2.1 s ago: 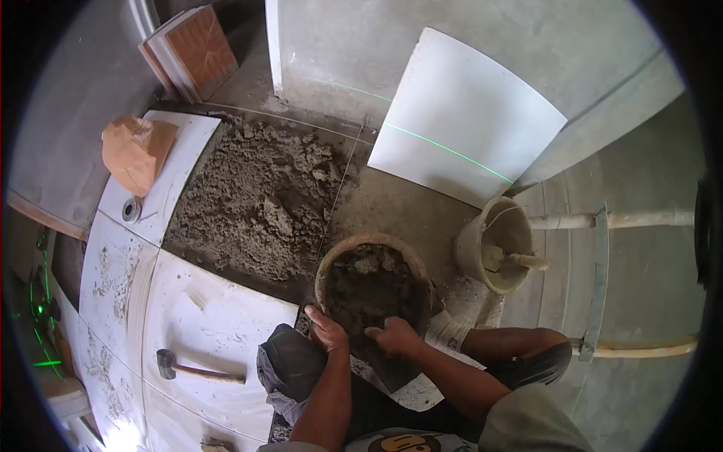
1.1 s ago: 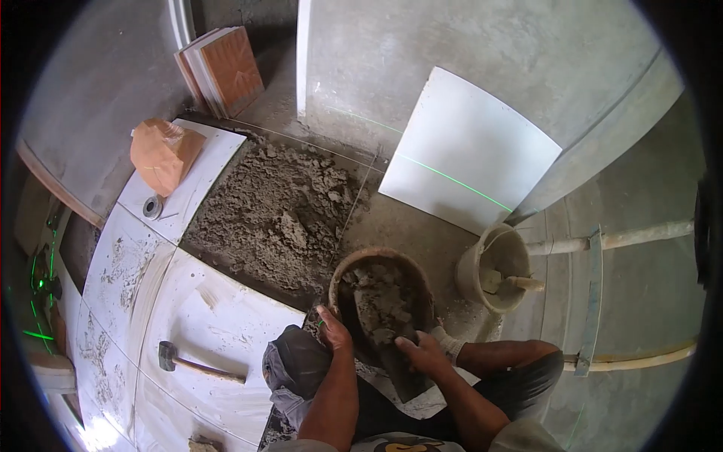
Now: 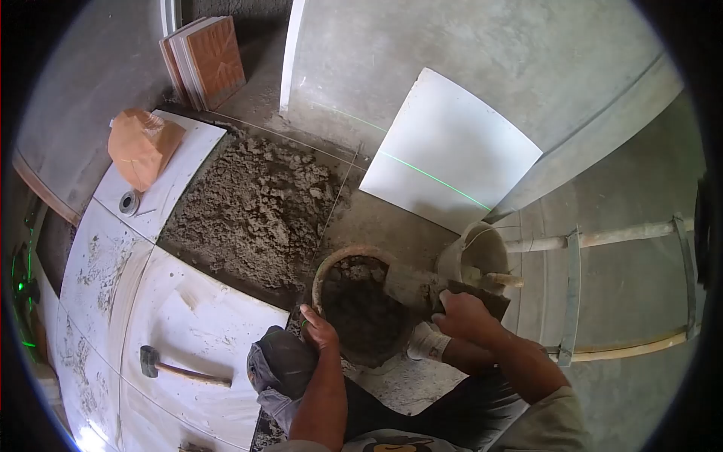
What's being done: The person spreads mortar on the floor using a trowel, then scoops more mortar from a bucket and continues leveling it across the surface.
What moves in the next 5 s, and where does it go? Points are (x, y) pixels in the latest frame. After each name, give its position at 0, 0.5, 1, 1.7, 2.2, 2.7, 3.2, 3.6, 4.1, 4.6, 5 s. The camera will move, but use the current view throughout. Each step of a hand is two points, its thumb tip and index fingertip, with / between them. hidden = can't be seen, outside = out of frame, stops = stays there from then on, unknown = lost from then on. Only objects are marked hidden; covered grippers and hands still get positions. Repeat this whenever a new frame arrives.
rectangular plastering trowel: (441, 296) (428, 281) (405, 310) (373, 322) (370, 321) (375, 324) (313, 217) (427, 301) (421, 343) (373, 347) (369, 338)
right hand: (437, 316)/(447, 301) (411, 301)/(413, 299) (389, 312)/(403, 314) (360, 311)/(367, 324) (367, 311)/(369, 322) (374, 326)/(376, 332) (294, 240)/(302, 242) (420, 318)/(432, 309) (400, 341)/(416, 345) (357, 327)/(367, 338) (352, 322)/(362, 333)

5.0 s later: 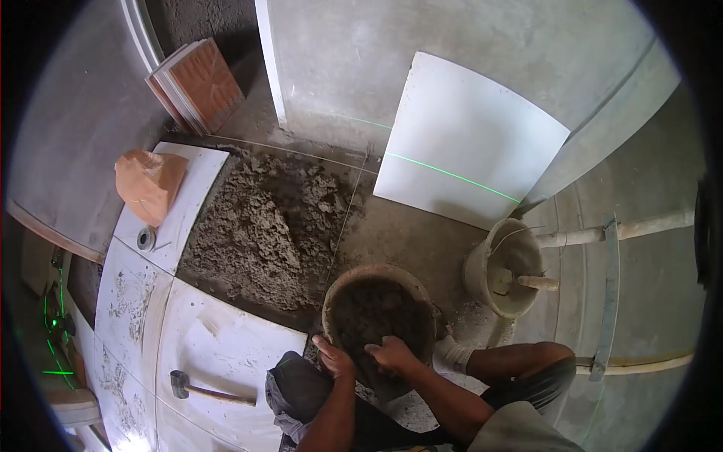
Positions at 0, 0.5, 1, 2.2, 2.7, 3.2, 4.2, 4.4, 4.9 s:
rectangular plastering trowel: (384, 362) (383, 356) (378, 356) (351, 248) (449, 315) (449, 335) (389, 345) (390, 351) (397, 352)
left hand: (316, 335)/(323, 338) (316, 334)/(328, 337) (317, 336)/(329, 337) (315, 336)/(331, 338) (315, 336)/(328, 335) (325, 334)/(337, 327) (320, 335)/(330, 338) stops
right hand: (365, 347)/(377, 356) (367, 344)/(380, 353) (375, 350)/(380, 356) (343, 281)/(359, 265) (439, 332)/(454, 318) (435, 358)/(437, 352) (374, 346)/(388, 348) (375, 348)/(391, 345) (391, 361)/(407, 358)

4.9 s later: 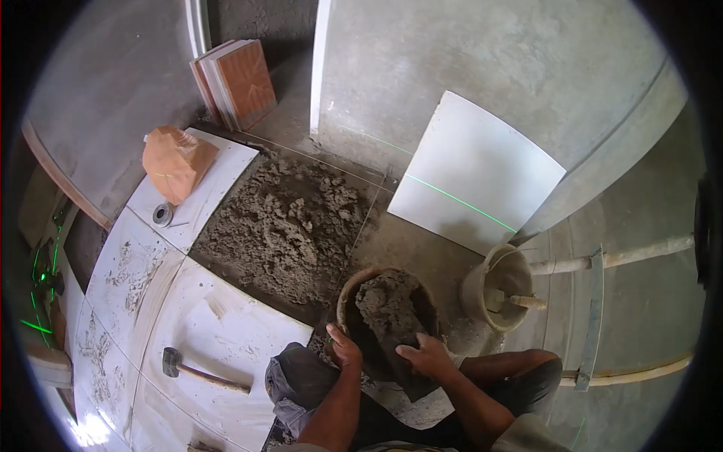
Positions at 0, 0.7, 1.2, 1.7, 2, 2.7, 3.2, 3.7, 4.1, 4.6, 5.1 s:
rectangular plastering trowel: (404, 342) (356, 193) (435, 250) (425, 245) (412, 241) (468, 188) (386, 181) (353, 205) (326, 213) (303, 203) (326, 259)
brown-rimmed mortar bucket: (389, 321) (381, 324) (384, 322) (388, 325) (389, 326) (401, 351) hidden hidden outside hidden hidden
left hand: (330, 324)/(340, 330) (327, 327)/(335, 330) (328, 325)/(330, 326) (406, 372)/(397, 344) (405, 382)/(409, 360) (425, 320)/(411, 323) unknown
right hand: (399, 350)/(412, 350) (344, 219)/(350, 205) (427, 276)/(444, 263) (418, 272)/(436, 260) (410, 262)/(428, 252) (465, 182)/(468, 186) (393, 178)/(401, 169) (339, 196)/(348, 193) (315, 209)/(327, 204) (306, 208)/(324, 207) (326, 255)/(337, 241)

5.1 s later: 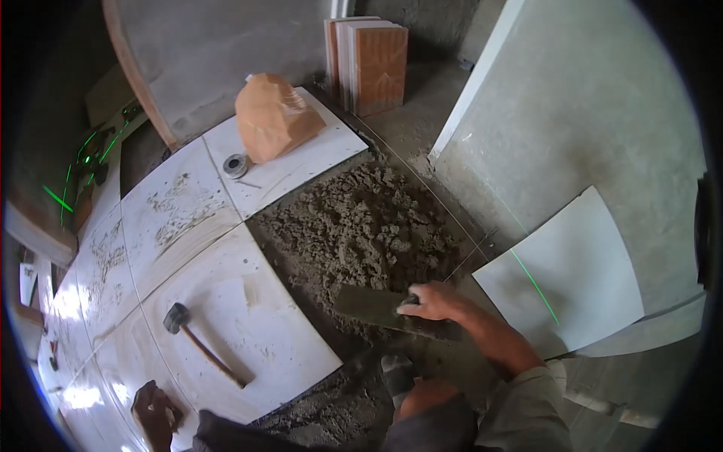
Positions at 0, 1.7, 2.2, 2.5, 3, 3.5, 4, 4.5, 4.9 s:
rectangular plastering trowel: (398, 312) hidden (400, 190) (377, 211) (355, 235) (329, 237) (367, 265) (386, 273) (377, 294)

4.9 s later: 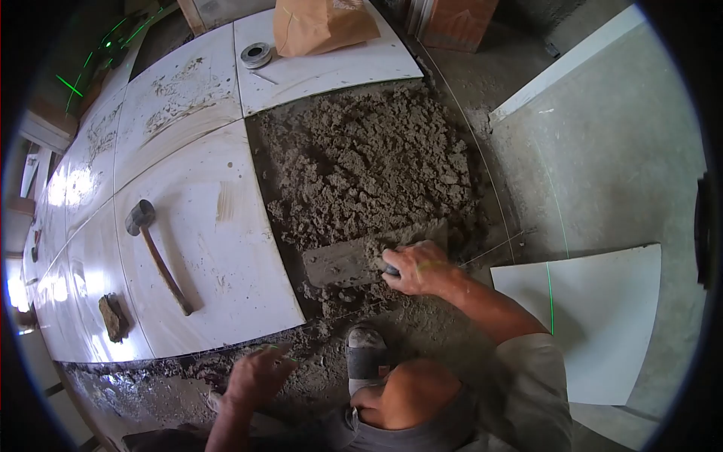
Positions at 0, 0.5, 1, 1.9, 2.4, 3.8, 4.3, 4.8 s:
rectangular plastering trowel: (375, 255) (381, 249) (404, 247) (381, 274) (372, 237) (436, 256) (439, 189) (418, 194)
left hand: (294, 367)/(285, 349) (320, 352)/(310, 341) (327, 352)/(317, 338) (331, 337)/(317, 319) (325, 333)/(310, 315) (311, 326)/(303, 311) (303, 317)/(293, 304) (291, 311)/(280, 300)
right hand: (385, 276)/(393, 259) (390, 274)/(397, 260) (410, 276)/(420, 261) (393, 286)/(402, 276) (376, 233)/(391, 236) (446, 239)/(457, 244) (449, 171)/(460, 187) (429, 182)/(427, 193)

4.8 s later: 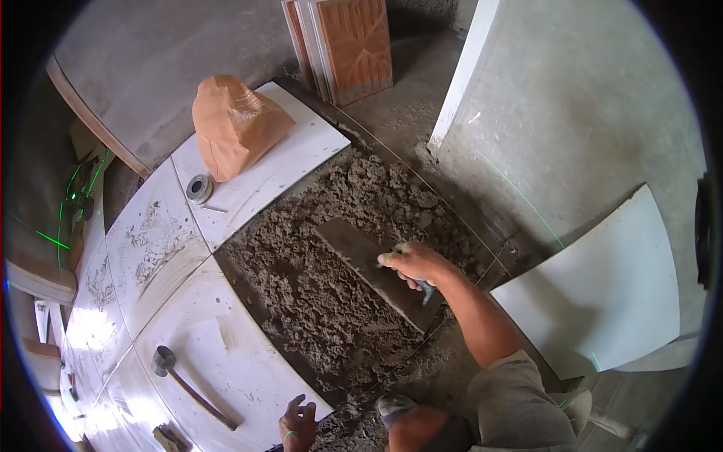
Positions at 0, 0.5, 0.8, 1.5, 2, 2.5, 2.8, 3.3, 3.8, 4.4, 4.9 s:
rectangular plastering trowel: (380, 273) (425, 181) (389, 177) (336, 209) (315, 220) (311, 259) (307, 305) (298, 236) (316, 242) (274, 290) (270, 289)
left hand: (313, 407)/(303, 400) (312, 411)/(304, 403) (313, 415)/(305, 406) (308, 416)/(299, 407) (307, 425)/(297, 417) (302, 420)/(295, 413) (308, 417)/(299, 409) (292, 412)/(284, 404) (289, 427)/(284, 421) (288, 417)/(280, 409) (285, 417)/(278, 408)
right hand: (383, 260)/(389, 267) (411, 179)/(428, 176) (384, 180)/(398, 181) (330, 221)/(347, 213) (310, 232)/(323, 224) (312, 283)/(320, 266) (314, 319)/(316, 298) (295, 243)/(303, 233) (308, 233)/(323, 245) (268, 292)/(287, 294) (266, 303)/(282, 295)

